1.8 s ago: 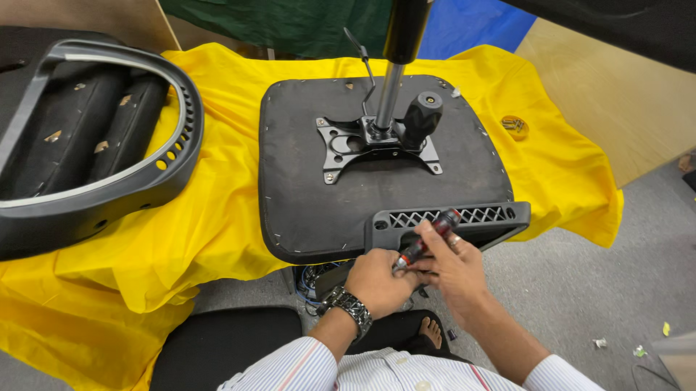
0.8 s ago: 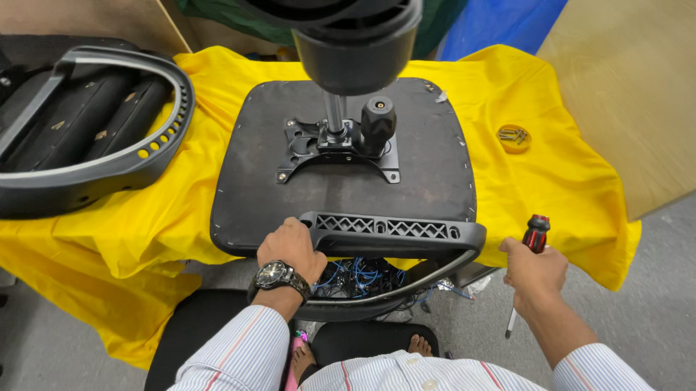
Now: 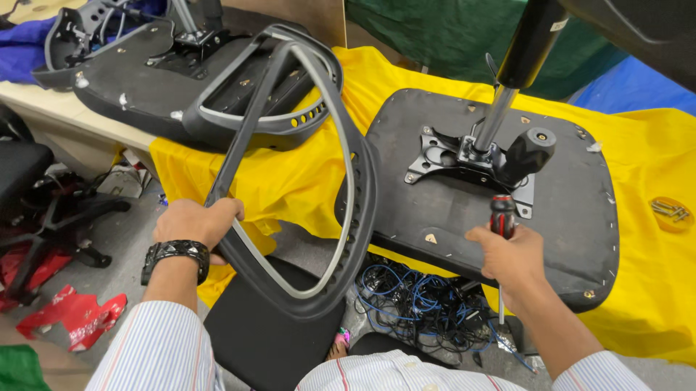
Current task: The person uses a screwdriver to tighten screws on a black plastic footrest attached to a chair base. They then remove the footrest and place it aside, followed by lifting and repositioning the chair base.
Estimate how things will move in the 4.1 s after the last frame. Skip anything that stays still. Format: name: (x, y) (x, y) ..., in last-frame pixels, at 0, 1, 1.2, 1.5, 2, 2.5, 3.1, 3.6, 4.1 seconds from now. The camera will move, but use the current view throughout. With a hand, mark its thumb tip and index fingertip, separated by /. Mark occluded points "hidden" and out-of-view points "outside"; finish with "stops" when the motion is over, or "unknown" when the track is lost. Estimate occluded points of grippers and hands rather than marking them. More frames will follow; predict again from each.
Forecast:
red and black screwdriver: (501, 248) (485, 232) (481, 232) (467, 227) (465, 227) (471, 212) (400, 195) (338, 210) (352, 224)
black and silver plastic loop footrest: (296, 182) (306, 93) (304, 95) (302, 89) (300, 96) stops
black chair seat with wheeled base: (475, 174) (475, 174) (475, 174) (475, 174) (475, 174) (475, 174) (475, 174) (481, 156) (480, 155)
left hand: (237, 209)/(217, 229) (277, 75)/(246, 80) (273, 79)/(242, 87) (275, 78)/(242, 74) (419, 218)/(414, 209) (483, 233)/(469, 244) (414, 207)/(402, 217) (358, 212)/(345, 225) (379, 239)/(361, 247)
right hand: (471, 232)/(487, 235) (454, 221)/(471, 230) (453, 220)/(466, 227) (440, 210)/(447, 223) (452, 212)/(468, 204) (472, 201)/(476, 207) (477, 176)/(486, 173) (495, 56)/(516, 64) (508, 55)/(528, 54)

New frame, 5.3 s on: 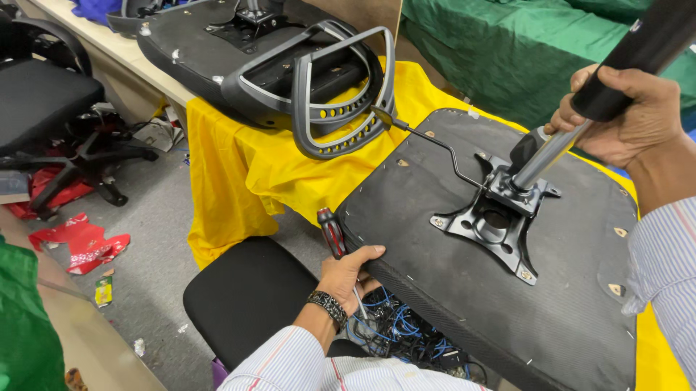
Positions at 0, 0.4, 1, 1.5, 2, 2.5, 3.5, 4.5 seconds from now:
red and black screwdriver: (340, 252) (346, 268) (398, 245) (503, 244) (522, 234) (504, 235) (487, 211) (490, 214)
black chair seat with wheeled base: (503, 206) (497, 214) (497, 219) (506, 223) stops
left hand: (379, 249)/(375, 248) (383, 271)/(380, 270) (414, 255)/(393, 268) (475, 260)/(463, 256) (434, 264)/(431, 247) (435, 263)/(433, 245) (441, 262)/(439, 243) (447, 252)/(446, 248)
right hand: (612, 77)/(586, 92) (592, 130)/(572, 128) (510, 215)/(532, 215) (503, 241)/(558, 223) (529, 235)/(599, 228) (503, 234)/(562, 220) (471, 204)/(505, 181) (476, 210)/(500, 191)

